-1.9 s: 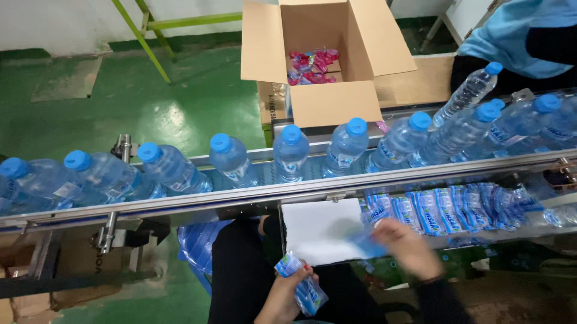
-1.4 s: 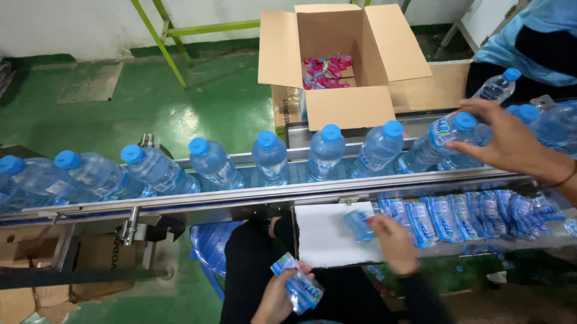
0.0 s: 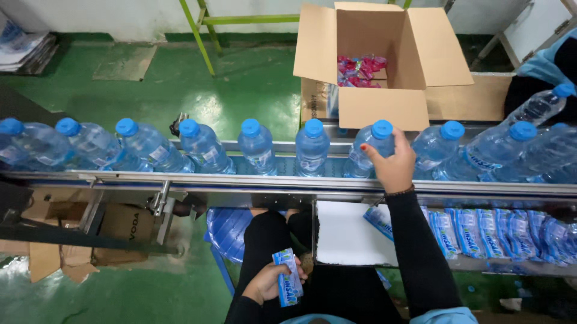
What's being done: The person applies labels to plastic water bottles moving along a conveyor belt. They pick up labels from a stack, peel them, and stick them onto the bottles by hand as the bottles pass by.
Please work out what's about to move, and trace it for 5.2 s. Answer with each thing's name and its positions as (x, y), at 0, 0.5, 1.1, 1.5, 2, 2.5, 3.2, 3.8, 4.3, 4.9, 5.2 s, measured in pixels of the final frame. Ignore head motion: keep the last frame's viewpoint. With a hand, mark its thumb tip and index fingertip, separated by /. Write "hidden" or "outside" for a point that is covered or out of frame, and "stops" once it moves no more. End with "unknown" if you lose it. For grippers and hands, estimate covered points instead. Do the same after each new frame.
stack of blue labels: (288, 277) (290, 278) (306, 269) (291, 268) (299, 267) (318, 261) (303, 263) (306, 264) (303, 270) (308, 272) (304, 268)
blue sleeve label: (380, 221) (380, 221) (380, 221) (380, 221) (380, 221) (380, 221) (380, 221) (387, 223) (404, 223) (420, 221) (418, 221)
blue sleeve label: hidden hidden (331, 277) (512, 175) (405, 156) (230, 148) stops
blue sleeve label: hidden hidden hidden hidden hidden (336, 262) (342, 147) (280, 156) stops
left hand: (291, 274)/(300, 263) (296, 270)/(302, 262) (314, 260)/(313, 258) (289, 251)/(293, 247) (303, 254)/(305, 250) (323, 252)/(320, 249) (303, 249)/(307, 249) (304, 258)/(312, 245) (309, 258)/(313, 249) (312, 261)/(320, 250) (307, 260)/(315, 248)
right hand: (362, 144)/(382, 129) (328, 150)/(356, 121) (323, 272)/(325, 269) (482, 187)/(472, 191) (377, 164)/(434, 139) (336, 262)/(337, 261) (352, 160)/(393, 132) (398, 234)/(411, 232) (414, 233)/(421, 234) (429, 234)/(430, 233) (428, 233)/(431, 234)

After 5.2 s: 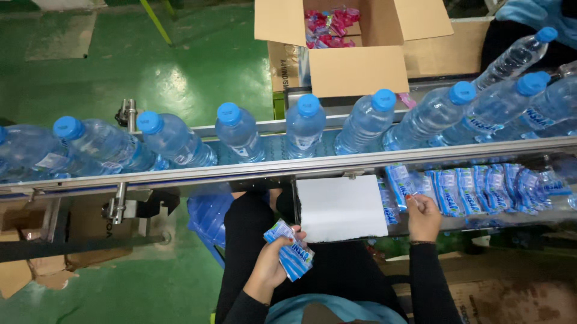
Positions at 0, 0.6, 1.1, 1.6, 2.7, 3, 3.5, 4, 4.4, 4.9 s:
stack of blue labels: (289, 249) (277, 244) (263, 228) (262, 234) (297, 238) (294, 240) (306, 244) (296, 242) (296, 240) (316, 252)
blue sleeve label: (399, 186) (318, 122) (284, 141) (284, 141) hidden hidden hidden hidden hidden hidden
blue sleeve label: hidden hidden (267, 231) (270, 125) (326, 147) (326, 147) (326, 147) hidden hidden hidden
blue sleeve label: hidden hidden hidden hidden (408, 108) (370, 136) (329, 143) (329, 143) hidden hidden
blue sleeve label: hidden hidden hidden hidden hidden hidden (368, 207) (363, 153) (295, 165) (295, 165)
left hand: (292, 241)/(299, 228) (279, 229)/(281, 225) (272, 216)/(269, 211) (260, 221)/(264, 212) (297, 220)/(298, 218) (296, 223)/(299, 217) (307, 227)/(310, 219) (300, 228)/(301, 222) (299, 226)/(298, 223) (320, 234)/(320, 233)
right hand: (409, 197)/(412, 198) (317, 126)/(342, 111) (283, 225)/(284, 215) (312, 120)/(326, 120) (416, 116)/(430, 118) (365, 145)/(421, 112) (372, 198)/(367, 203) (349, 128)/(391, 100) (324, 170)/(361, 141) (397, 209)/(390, 209)

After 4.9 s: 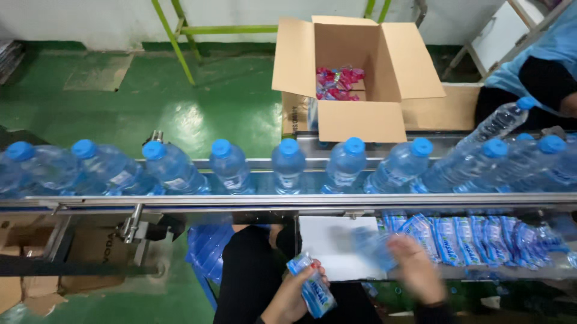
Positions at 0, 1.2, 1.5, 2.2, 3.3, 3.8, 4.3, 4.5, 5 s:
stack of blue labels: (311, 284) (308, 280) (309, 280) (309, 285) (302, 289) (280, 291) (267, 291) (282, 296) (277, 296)
blue sleeve label: (372, 248) (354, 178) (354, 178) hidden hidden hidden hidden hidden hidden
blue sleeve label: hidden (390, 245) (416, 149) (405, 175) hidden hidden hidden hidden hidden
blue sleeve label: hidden hidden hidden (321, 293) (534, 160) (441, 185) stops
left hand: (317, 266)/(317, 266) (311, 266)/(315, 260) (309, 263)/(313, 257) (317, 269)/(315, 263) (308, 267)/(309, 266) (289, 275)/(292, 273) (272, 273)/(278, 272) (288, 277)/(291, 270) (284, 277)/(286, 269)
right hand: (392, 246)/(385, 246) (407, 244)/(400, 251) (421, 156)/(437, 157) (325, 283)/(328, 285) (507, 152)/(541, 155) (347, 252)/(362, 232) (328, 261)/(327, 252) (329, 261)/(327, 253) (332, 256)/(333, 252)

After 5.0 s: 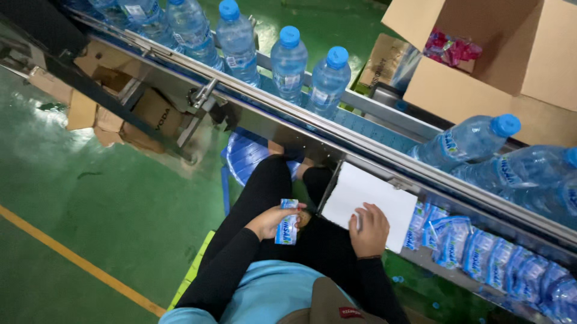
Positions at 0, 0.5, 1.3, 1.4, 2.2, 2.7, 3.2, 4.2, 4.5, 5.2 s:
stack of blue labels: (288, 222) (287, 219) (295, 220) (293, 216) (285, 215) (287, 212) (320, 227) (323, 228) (320, 229) (354, 228)
clear water bottle with blue cap: hidden (563, 156) (563, 156) (563, 156) (425, 186) (469, 247) (474, 241) (474, 241) (474, 241) (484, 275)
blue sleeve label: hidden hidden hidden hidden hidden hidden (338, 231) outside (457, 106) (457, 106)
left hand: (300, 210)/(304, 205) (297, 216)/(304, 209) (305, 216)/(307, 215) (303, 213)/(304, 215) (292, 208)/(296, 206) (293, 210)/(298, 204) (333, 225)/(333, 221) (336, 222)/(339, 218) (332, 223)/(335, 218) (368, 257)/(370, 226)
right hand: (354, 213)/(356, 210) (352, 212)/(356, 208) (351, 215)/(354, 210) (356, 212)/(359, 206) (376, 196)/(432, 169) (435, 252)/(449, 224) (325, 233)/(331, 222) (562, 180)/outside (501, 223)/(542, 221) (453, 280)/(516, 270)

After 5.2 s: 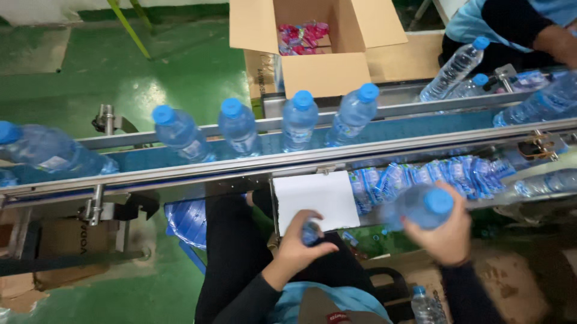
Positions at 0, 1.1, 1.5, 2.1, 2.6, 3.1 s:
stack of blue labels: (311, 232) (316, 236) (309, 240) (303, 254) (258, 265) (267, 264)
clear water bottle with blue cap: (417, 208) (506, 273) (500, 286) (490, 294) (490, 294) hidden
blue sleeve label: hidden hidden hidden (316, 256) (274, 255) (282, 255)
left hand: (335, 249)/(322, 221) (336, 246)/(331, 229) (326, 243)/(324, 229) (314, 250)/(310, 242) (264, 251)/(264, 244) (274, 251)/(270, 246)
right hand: (406, 221)/(438, 185) (473, 276)/(514, 294) (513, 304)/(542, 318) (315, 248)/(314, 238) (279, 257)/(276, 241) (278, 261)/(286, 255)

